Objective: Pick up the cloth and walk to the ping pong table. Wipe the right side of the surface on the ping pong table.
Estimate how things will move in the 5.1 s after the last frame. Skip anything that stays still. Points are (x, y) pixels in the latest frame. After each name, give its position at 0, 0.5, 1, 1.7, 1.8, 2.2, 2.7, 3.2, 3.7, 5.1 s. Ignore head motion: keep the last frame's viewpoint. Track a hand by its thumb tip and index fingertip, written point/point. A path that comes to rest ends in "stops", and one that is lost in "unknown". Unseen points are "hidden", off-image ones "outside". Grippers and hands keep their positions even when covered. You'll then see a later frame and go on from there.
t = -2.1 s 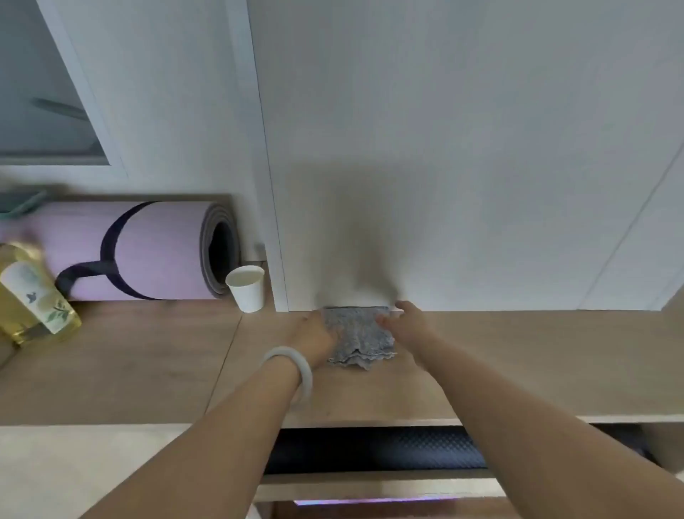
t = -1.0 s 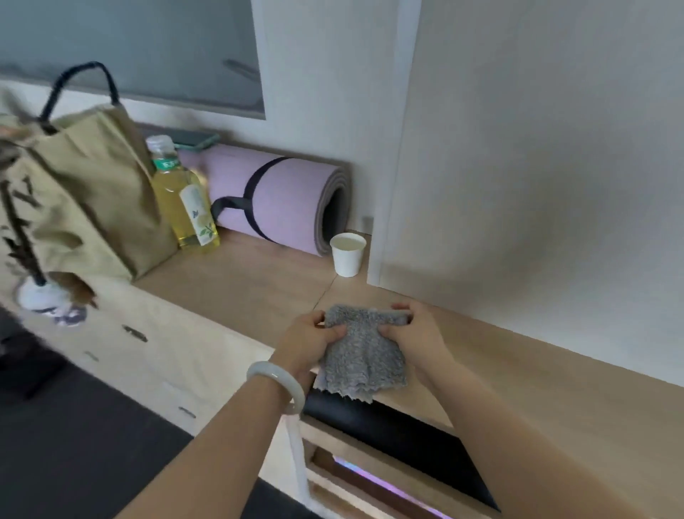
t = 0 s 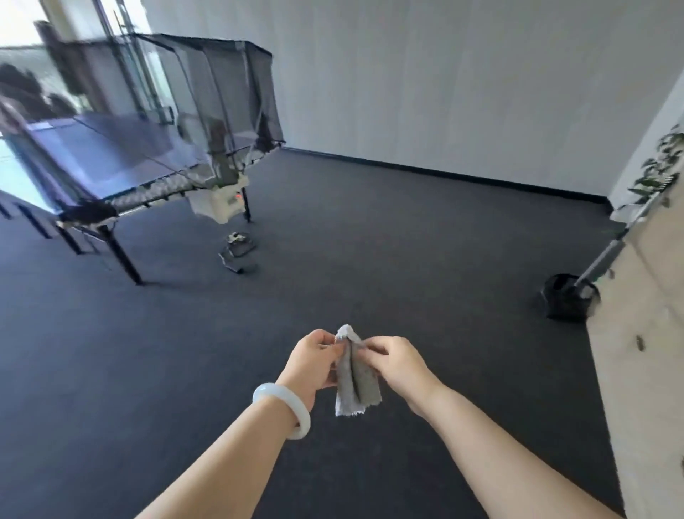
grey cloth: (354, 375) (29, 352) outside outside outside outside (23, 185) (54, 202) (57, 200) (73, 198)
left hand: (342, 347)/(341, 352) (1, 328)/(29, 330) outside outside outside outside (19, 184)/(30, 175) (40, 194)/(57, 187) (52, 189)/(61, 185) (53, 188)/(65, 191)
right hand: (356, 351)/(350, 359) (34, 335)/(25, 354) outside outside outside outside (33, 182)/(31, 183) (58, 198)/(68, 199) (63, 195)/(72, 196) (76, 193)/(87, 192)

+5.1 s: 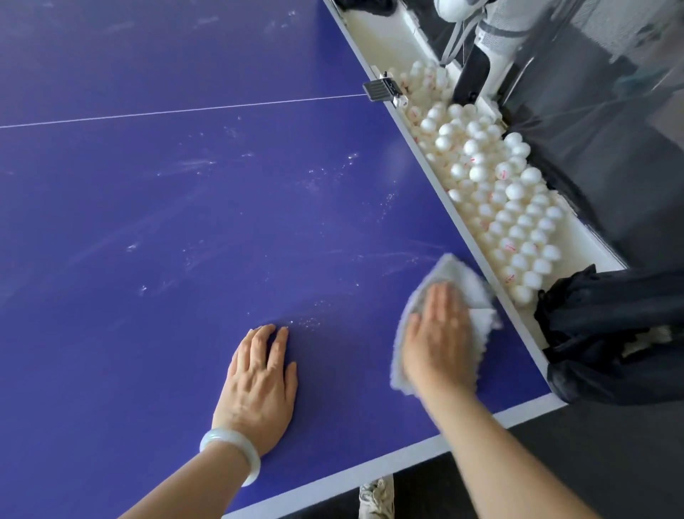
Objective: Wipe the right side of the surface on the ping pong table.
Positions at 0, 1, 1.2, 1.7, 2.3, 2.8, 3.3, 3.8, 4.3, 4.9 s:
grey cloth: (445, 325) (477, 332) (373, 354) (311, 354) (345, 286) (334, 286) (357, 294) (420, 273) (377, 252) (394, 269)
left hand: (288, 362)/(275, 340) (285, 364)/(274, 337) (285, 363)/(276, 334) (214, 334)/(205, 303) (209, 335)/(204, 297) (211, 337)/(205, 299) (212, 337)/(207, 303) (315, 270)/(301, 234) (317, 254)/(305, 224) (315, 253)/(304, 227)
right hand: (420, 309)/(443, 283) (451, 315)/(471, 291) (345, 353)/(347, 314) (278, 353)/(293, 313) (320, 282)/(331, 250) (307, 279)/(324, 248) (334, 284)/(353, 254) (394, 271)/(403, 247) (352, 251)/(356, 223) (373, 270)/(369, 242)

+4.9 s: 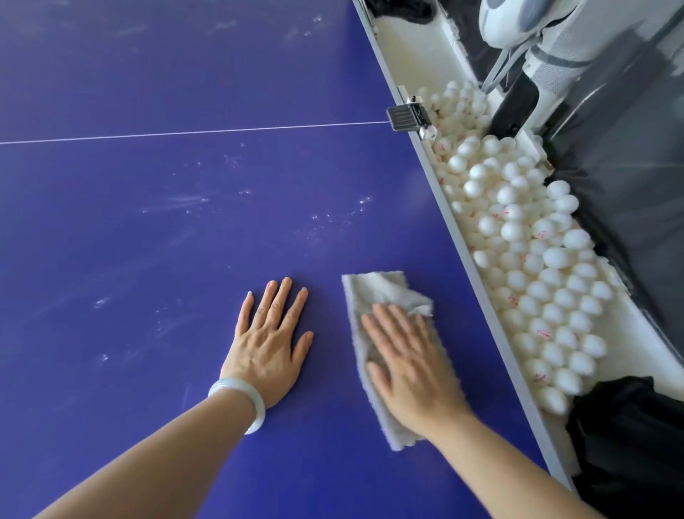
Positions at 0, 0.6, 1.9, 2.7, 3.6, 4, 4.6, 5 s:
grey cloth: (398, 355) (408, 364) (346, 263) (378, 214) (356, 210) (342, 213) (341, 151) (363, 181)
left hand: (306, 329)/(298, 291) (297, 327)/(299, 287) (293, 329)/(290, 291) (261, 254)/(253, 225) (261, 254)/(253, 228) (281, 246)/(274, 222) (318, 217)/(301, 179) (303, 213)/(296, 180)
right hand: (372, 356)/(372, 316) (381, 366)/(385, 324) (322, 257)/(332, 223) (357, 210)/(360, 185) (336, 210)/(332, 188) (318, 215)/(315, 190) (319, 147)/(321, 128) (339, 177)/(351, 156)

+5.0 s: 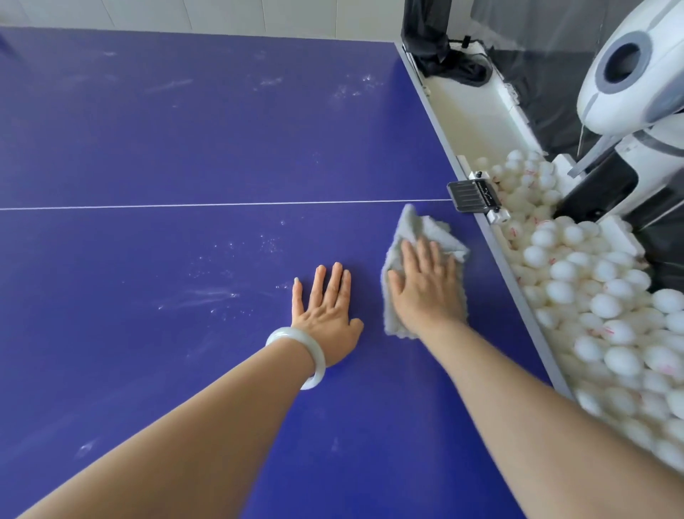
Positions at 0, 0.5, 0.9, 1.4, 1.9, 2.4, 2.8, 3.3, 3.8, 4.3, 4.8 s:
grey cloth: (424, 275) (364, 426) (316, 468) (304, 443) (265, 336) (332, 296) (208, 347) (272, 286) (218, 244) (152, 270) (146, 323)
left hand: (351, 314)/(343, 269) (344, 391)/(342, 337) (345, 460)/(330, 399) (339, 432)/(323, 374) (290, 321)/(273, 280) (360, 290)/(367, 258) (232, 333)/(226, 293) (300, 279)/(307, 245) (240, 231)/(235, 205) (172, 255)/(164, 227) (170, 309)/(165, 272)
right hand: (395, 269)/(409, 242) (423, 388)/(396, 346) (380, 376)/(394, 326) (374, 376)/(383, 328) (354, 277)/(374, 248) (365, 270)/(384, 245) (356, 278)/(381, 247) (338, 232)/(357, 217) (329, 235)/(353, 216) (318, 239)/(342, 217) (314, 241)/(339, 216)

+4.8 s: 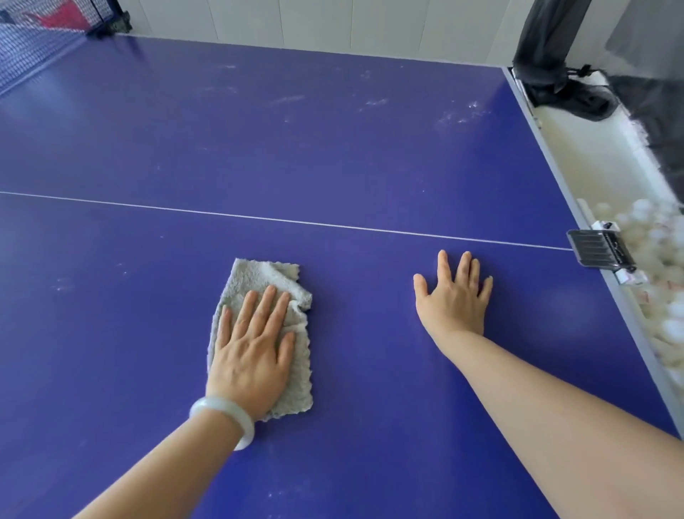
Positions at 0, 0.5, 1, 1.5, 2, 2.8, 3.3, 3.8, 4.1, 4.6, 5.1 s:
grey cloth: (261, 338) (262, 357) (286, 500) outside outside outside outside outside outside outside outside
left hand: (284, 328)/(279, 290) (290, 351)/(285, 306) (324, 497)/(324, 427) outside/(378, 508) outside/(392, 500) outside/(215, 505) outside/(125, 518) outside/(127, 518) outside outside outside
right hand: (420, 276)/(446, 252) (342, 374)/(370, 334) (338, 376)/(368, 334) (340, 370)/(365, 331) (341, 373)/(366, 332) (342, 504)/(346, 445) outside/(265, 510) outside outside outside outside

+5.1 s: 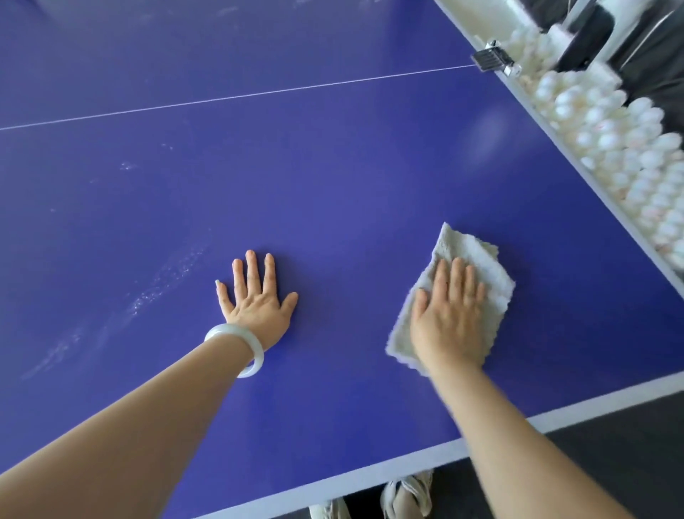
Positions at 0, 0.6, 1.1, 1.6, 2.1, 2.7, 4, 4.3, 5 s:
grey cloth: (451, 302) (438, 319) (517, 316) (404, 351) (404, 355) (294, 397) (257, 425) (151, 425) outside
left hand: (289, 292)/(265, 256) (315, 326)/(298, 281) (342, 337)/(301, 283) (339, 335)/(301, 284) (313, 315)/(303, 281) (291, 374)/(273, 336) (284, 403)/(275, 355) (174, 399)/(163, 353) outside
right hand: (424, 290)/(447, 263) (410, 306)/(438, 279) (487, 315)/(481, 278) (371, 353)/(376, 308) (374, 355)/(390, 313) (371, 330)/(359, 295) (300, 343)/(319, 298) (302, 341)/(323, 300) (220, 323)/(247, 288)

